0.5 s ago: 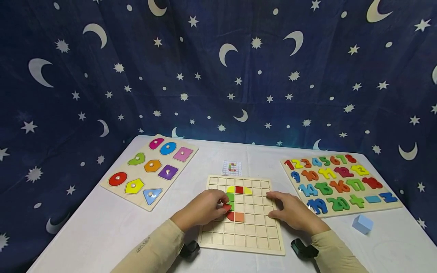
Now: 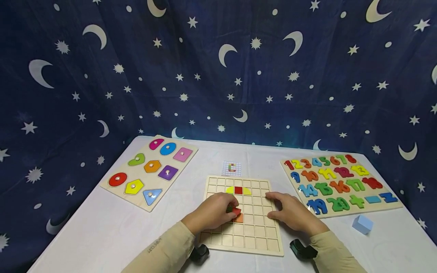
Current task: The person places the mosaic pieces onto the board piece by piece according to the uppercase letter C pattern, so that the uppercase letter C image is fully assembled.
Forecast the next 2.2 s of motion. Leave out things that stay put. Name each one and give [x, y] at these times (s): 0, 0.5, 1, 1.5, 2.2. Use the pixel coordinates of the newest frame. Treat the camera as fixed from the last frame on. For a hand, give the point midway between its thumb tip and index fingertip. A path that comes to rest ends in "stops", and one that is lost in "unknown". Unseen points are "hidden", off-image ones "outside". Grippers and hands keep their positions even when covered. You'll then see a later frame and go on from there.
red mosaic piece: [236, 212] [242, 214] [245, 215] stops
left hand: [238, 212] [244, 215] [246, 217] stops

